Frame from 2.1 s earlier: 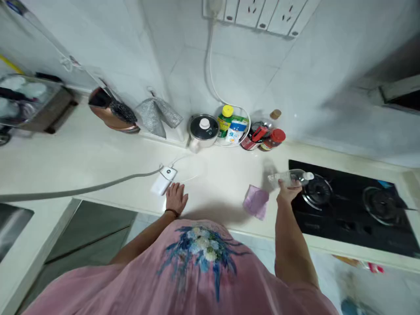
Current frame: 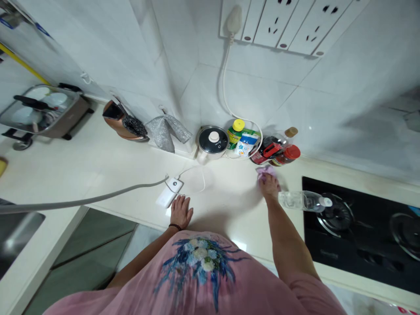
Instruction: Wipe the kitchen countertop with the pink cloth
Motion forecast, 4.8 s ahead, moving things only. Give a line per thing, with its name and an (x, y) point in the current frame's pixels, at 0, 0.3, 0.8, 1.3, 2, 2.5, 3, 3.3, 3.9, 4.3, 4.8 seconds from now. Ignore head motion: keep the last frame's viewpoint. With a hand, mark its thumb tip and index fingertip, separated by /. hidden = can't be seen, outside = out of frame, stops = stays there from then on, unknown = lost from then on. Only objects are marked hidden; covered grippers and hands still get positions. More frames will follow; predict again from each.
pink cloth: (266, 176) (258, 176) (211, 174) (257, 193) (279, 224) (207, 212) (254, 187) (202, 177) (262, 196) (222, 199) (274, 222)
right hand: (260, 179)/(263, 172) (250, 177)/(253, 170) (205, 183)/(204, 174) (244, 194)/(251, 187) (267, 221)/(274, 215) (202, 227)/(197, 216) (243, 185)/(249, 180) (196, 190)/(195, 180) (253, 197)/(257, 190) (218, 208)/(218, 198) (265, 225)/(271, 217)

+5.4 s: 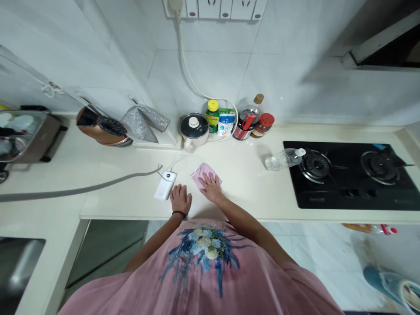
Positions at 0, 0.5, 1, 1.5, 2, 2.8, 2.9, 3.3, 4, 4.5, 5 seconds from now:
pink cloth: (205, 178) (277, 191) (213, 193) (271, 196) (218, 186) (238, 170) (219, 168) (200, 188) (250, 195) (226, 200) (264, 191)
right hand: (202, 189)/(201, 178) (266, 193)/(273, 187) (210, 207)/(208, 194) (261, 200)/(266, 191) (214, 198)/(212, 187) (230, 175)/(234, 167) (213, 177)/(214, 167) (199, 200)/(194, 192) (242, 204)/(245, 193) (223, 213)/(220, 202) (254, 193)/(259, 186)

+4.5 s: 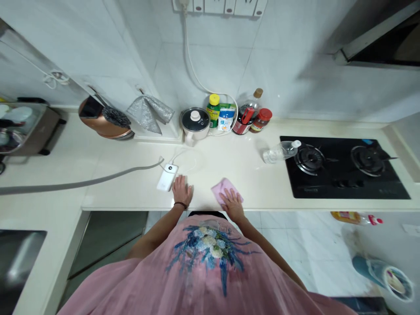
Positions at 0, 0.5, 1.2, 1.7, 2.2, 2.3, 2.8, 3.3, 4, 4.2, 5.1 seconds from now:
pink cloth: (226, 192) (261, 182) (261, 184) (231, 188) (278, 190) (281, 184) (267, 187) (254, 174) (239, 177) (261, 170) (251, 174)
left hand: (189, 186)/(184, 177) (191, 187)/(187, 178) (191, 187)/(187, 178) (191, 187)/(187, 178) (190, 186)/(187, 178) (190, 186)/(187, 178) (188, 188)/(179, 184) stops
right hand: (223, 204)/(220, 194) (252, 185)/(258, 178) (252, 188)/(257, 181) (227, 197)/(229, 187) (267, 195)/(272, 187) (271, 188)/(275, 182) (262, 196)/(260, 186) (246, 183)/(245, 173) (239, 189)/(233, 179) (255, 179)/(253, 171) (277, 147)/(293, 144)

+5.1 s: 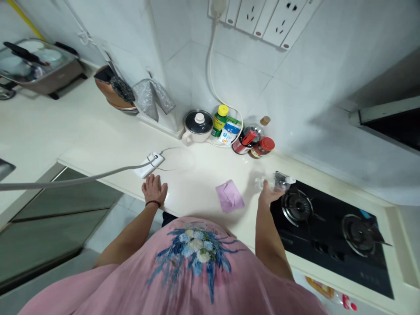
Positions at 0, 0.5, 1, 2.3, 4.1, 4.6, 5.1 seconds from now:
pink cloth: (230, 196) (230, 196) (230, 196) (256, 172) (256, 214) (268, 166) (266, 161)
clear plastic water bottle with white cap: (274, 182) (254, 204) (221, 166) (212, 164) stops
right hand: (268, 181)/(285, 185) (260, 199)/(253, 201) (214, 172)/(226, 163) (250, 172)/(254, 169) (244, 219)/(247, 212) (264, 171)/(269, 166) (263, 163)/(265, 156)

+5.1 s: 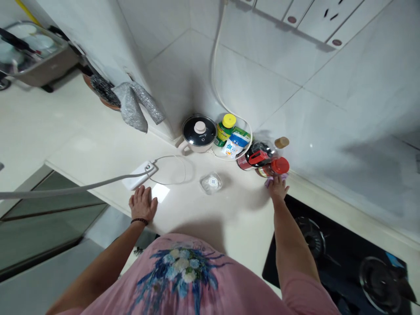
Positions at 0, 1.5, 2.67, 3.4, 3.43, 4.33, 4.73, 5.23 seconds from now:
pink cloth: (276, 180) (271, 201) (263, 204) hidden hidden (257, 242) (207, 218) (254, 246)
right hand: (272, 181)/(275, 172) (264, 204)/(270, 196) (246, 198)/(253, 195) unknown

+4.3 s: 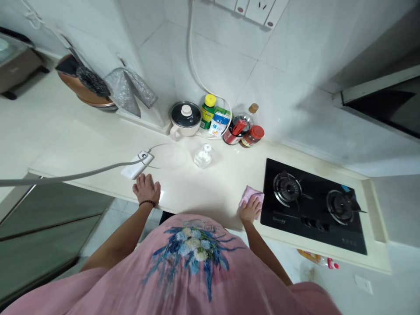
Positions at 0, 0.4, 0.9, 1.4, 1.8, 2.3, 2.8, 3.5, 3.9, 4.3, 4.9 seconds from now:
pink cloth: (251, 200) (207, 192) (250, 204) (215, 202) (249, 216) (223, 206) (250, 208) (251, 165) (217, 158) (252, 182) (193, 187)
right hand: (245, 202)/(252, 196) (204, 203)/(204, 191) (242, 207)/(249, 200) (210, 212)/(211, 201) (240, 218)/(248, 210) (218, 214)/(221, 203) (242, 212)/(251, 205) (244, 165)/(252, 162) (210, 166)/(213, 156) (245, 182)/(250, 176) (189, 197)/(190, 184)

